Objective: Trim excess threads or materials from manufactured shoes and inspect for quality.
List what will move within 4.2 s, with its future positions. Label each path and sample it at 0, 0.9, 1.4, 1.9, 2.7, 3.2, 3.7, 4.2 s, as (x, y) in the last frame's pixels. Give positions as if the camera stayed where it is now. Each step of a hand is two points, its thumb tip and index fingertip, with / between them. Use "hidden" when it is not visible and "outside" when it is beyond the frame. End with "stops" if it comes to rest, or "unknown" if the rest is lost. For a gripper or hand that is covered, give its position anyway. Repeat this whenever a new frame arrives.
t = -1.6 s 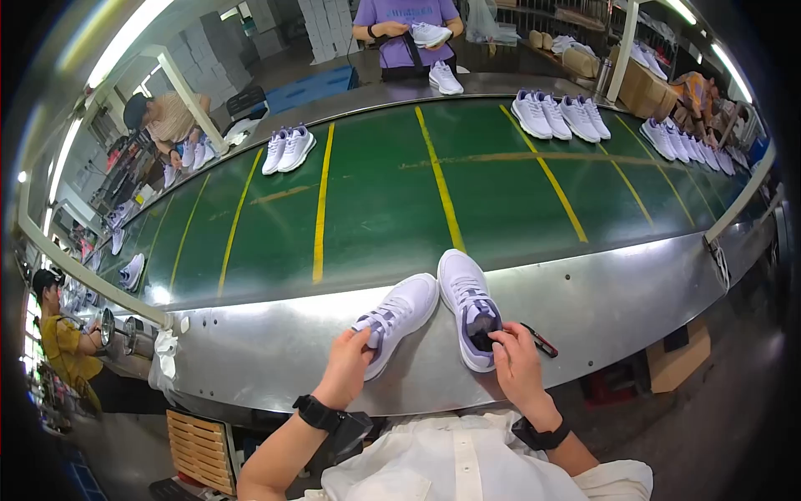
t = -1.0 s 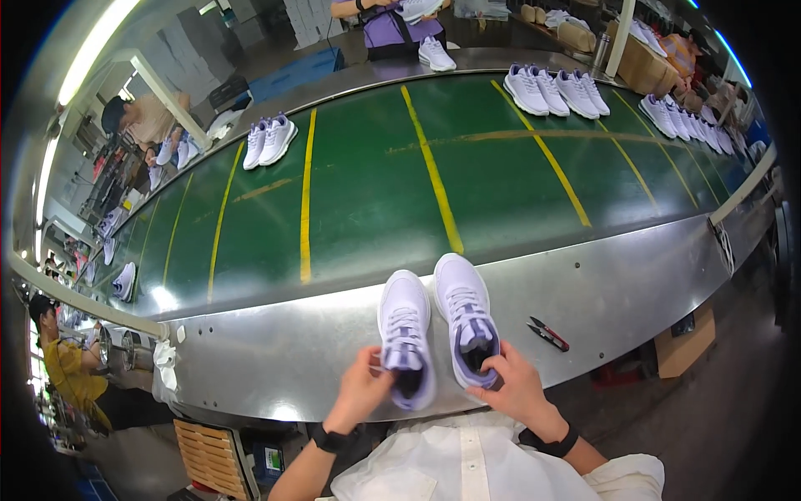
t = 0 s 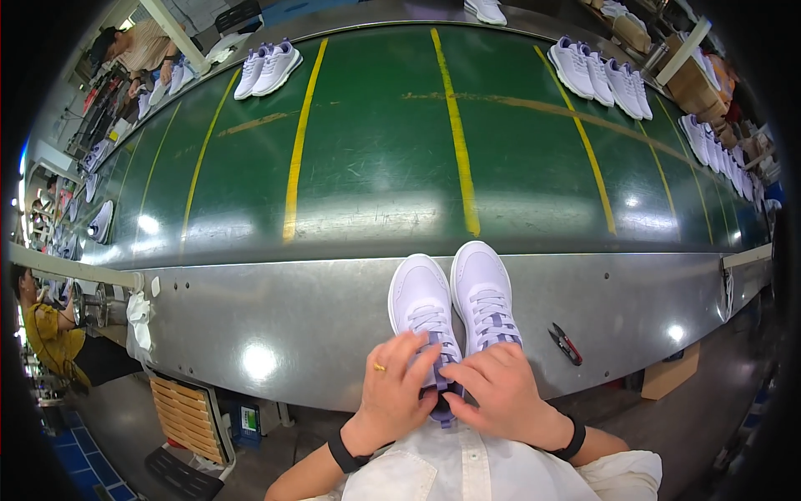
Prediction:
lavender sneaker, left foot: (423, 323) (422, 339) (430, 338) (431, 343) (440, 350) (453, 348) (472, 333) (462, 312)
lavender sneaker, right foot: (486, 311) (486, 311) (486, 311) (486, 311) (486, 311) (516, 336) (523, 327) (510, 316)
left hand: (429, 387)/(440, 346) (443, 357)/(423, 305) (442, 364)/(418, 313) (451, 373)/(414, 311) (464, 370)/(431, 312) (442, 372)/(422, 320) (453, 370)/(436, 315) (490, 402)/(480, 365)
right hand: (456, 392)/(450, 374) (454, 402)/(444, 400) (487, 381)/(481, 368) (453, 389)/(443, 367) (464, 386)/(453, 374) (538, 383)/(543, 353) (525, 395)/(551, 338) (515, 374)/(526, 334)

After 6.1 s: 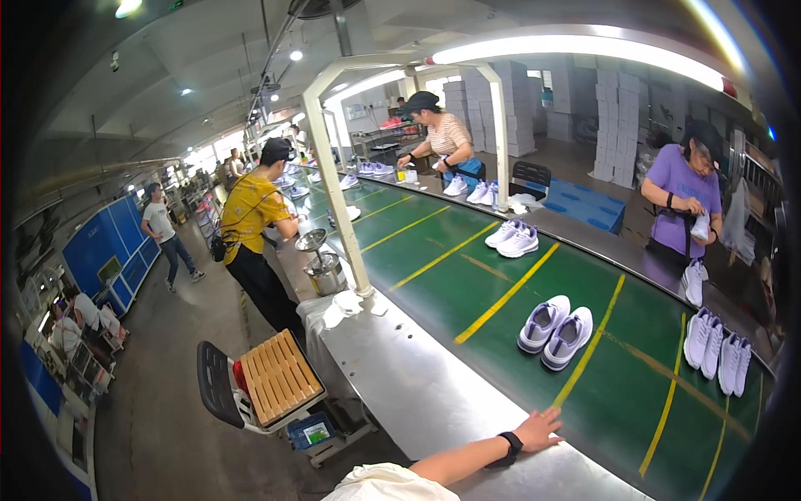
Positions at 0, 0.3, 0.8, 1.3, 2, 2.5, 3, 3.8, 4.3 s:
lavender sneaker, left foot: (712, 347) (712, 347) (712, 347) (710, 346) (704, 387) (690, 414) (682, 412) outside outside
lavender sneaker, right foot: (696, 339) (696, 339) (696, 339) (694, 340) (679, 383) (664, 414) (658, 414) outside outside
left hand: (559, 442)/(554, 426) (545, 420)/(541, 403) (535, 428)/(533, 407) (530, 433)/(532, 409) (541, 431)/(540, 408) (547, 431)/(543, 409) (552, 430)/(549, 408) (563, 489)/(570, 469) outside/(554, 500)
right hand: outside (686, 461)/(694, 445) (695, 389)/(702, 396) (694, 366)/(702, 372) (679, 417)/(688, 416) (689, 389)/(697, 378) (674, 390)/(681, 381) outside outside

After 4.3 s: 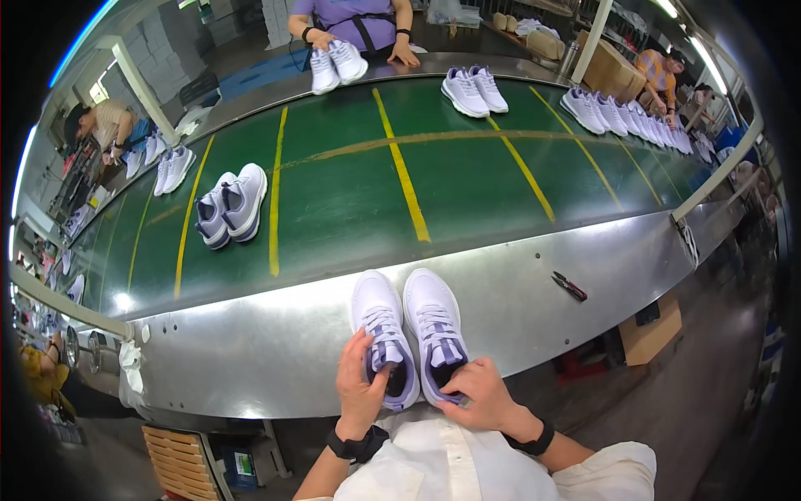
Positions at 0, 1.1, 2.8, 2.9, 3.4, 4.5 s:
lavender sneaker, left foot: (383, 337) (386, 337) (426, 327) (425, 328) (428, 326) (444, 322)
lavender sneaker, right foot: (436, 331) (444, 317) (465, 325) (466, 327) (522, 309) (522, 309)
red and black thread snips: (569, 287) (569, 287) (569, 287) (569, 287) (569, 287) (487, 299)
left hand: (388, 366)/(372, 337) (368, 383)/(364, 345) (413, 379)/(398, 347) (415, 379)/(400, 348) (416, 377)/(402, 344) (418, 349)/(413, 337)
right hand: (440, 406)/(446, 395) (426, 355)/(422, 342) (491, 362)/(486, 340) (492, 361)/(486, 338) (542, 311)/(543, 290) (481, 312)/(478, 299)

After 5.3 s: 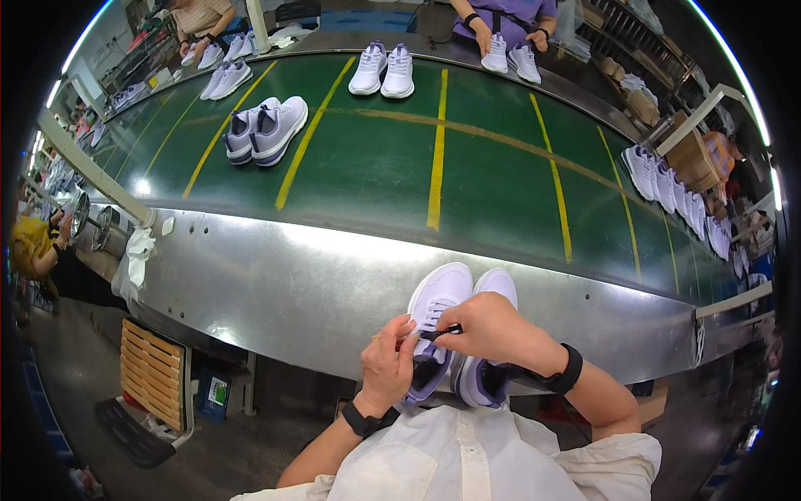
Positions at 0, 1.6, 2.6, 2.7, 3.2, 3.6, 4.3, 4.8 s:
lavender sneaker, left foot: (434, 323) (464, 327) (472, 327) (473, 327) (482, 320) (512, 311) (516, 317) (514, 320)
red and black thread snips: (441, 332) (461, 335) (486, 361) (489, 361) (537, 370) (526, 366) (561, 349) (573, 338)
left hand: (411, 335)/(406, 317) (435, 363)/(438, 331) (433, 363)/(437, 338) (433, 363)/(437, 338) (434, 349)/(446, 329) (472, 359)/(490, 343) (468, 358)/(477, 332) (469, 361)/(466, 331)
right hand: (443, 343)/(444, 330) (458, 344)/(462, 334) (492, 364)/(495, 350) (496, 364)/(498, 349) (544, 366)/(549, 354) (544, 361)/(546, 352) (570, 347)/(575, 340) (563, 367)/(573, 343)

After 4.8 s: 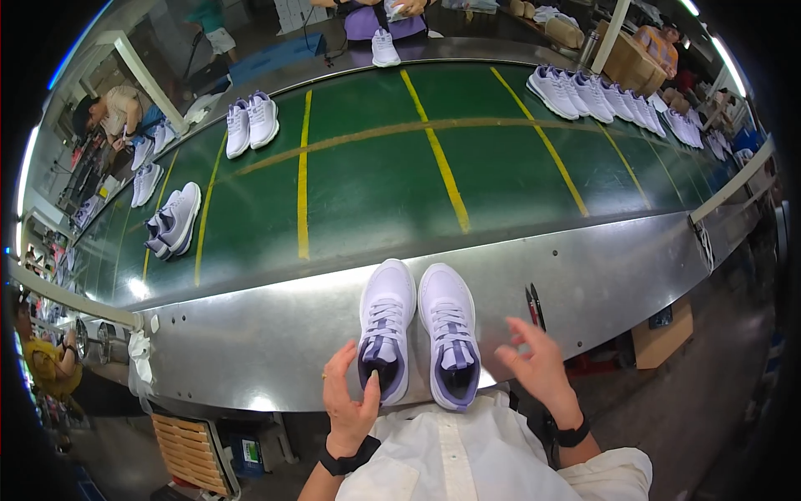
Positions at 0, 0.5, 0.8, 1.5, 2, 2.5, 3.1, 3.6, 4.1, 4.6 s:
lavender sneaker, left foot: (386, 328) (395, 289) (405, 286) (414, 288) (415, 275) (431, 267) (390, 188) (351, 157) stops
lavender sneaker, right foot: (449, 333) (453, 285) (461, 277) (474, 279) (469, 267) (482, 266) (436, 195) (404, 150) stops
left hand: (372, 376)/(352, 349) (403, 347)/(375, 308) (417, 339)/(378, 302) (428, 339)/(387, 303) (426, 327)/(392, 292) (487, 337)/(468, 298) (435, 240)/(419, 214) (473, 291)/(476, 272) (498, 344)/(506, 328) (503, 343)/(509, 335)
right hand: (500, 352)/(511, 320) (469, 332)/(483, 295) (480, 323)/(495, 289) (488, 323)/(507, 288) (489, 309)/(500, 277) (509, 317)/(502, 309) (498, 327)/(497, 318) (500, 322)/(498, 312) (502, 316)/(498, 306) (507, 320)/(503, 313)

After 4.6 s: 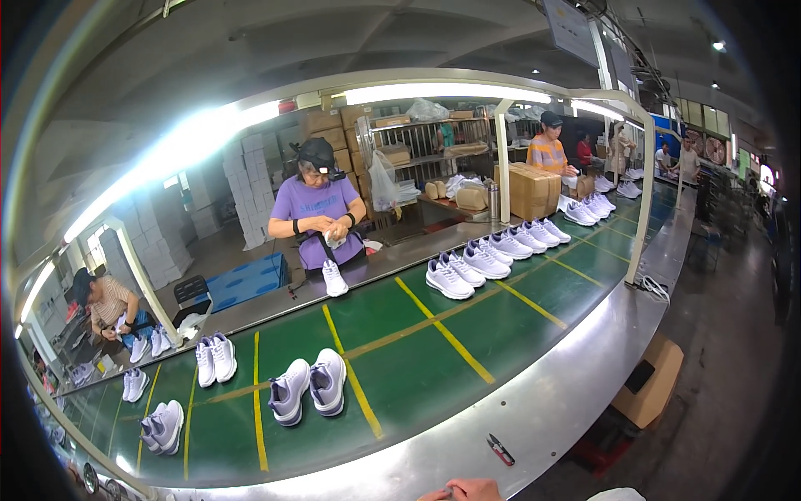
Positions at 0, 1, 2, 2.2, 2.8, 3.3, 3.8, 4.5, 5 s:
left hand: outside/(454, 500) (425, 487)/(428, 486) (438, 480)/(439, 478) (441, 479)/(442, 476) (448, 476)/(448, 474) (452, 475)/(452, 473) (457, 473)/(456, 472) (465, 468)/(465, 468) (470, 466)/(469, 466)
right hand: (454, 489)/(450, 485) (465, 486)/(461, 482) (478, 476)/(473, 474) (481, 474)/(476, 472) (486, 471)/(481, 468) (491, 469)/(486, 467) (496, 466)/(489, 464) (505, 462)/(499, 459) (509, 460)/(503, 458)

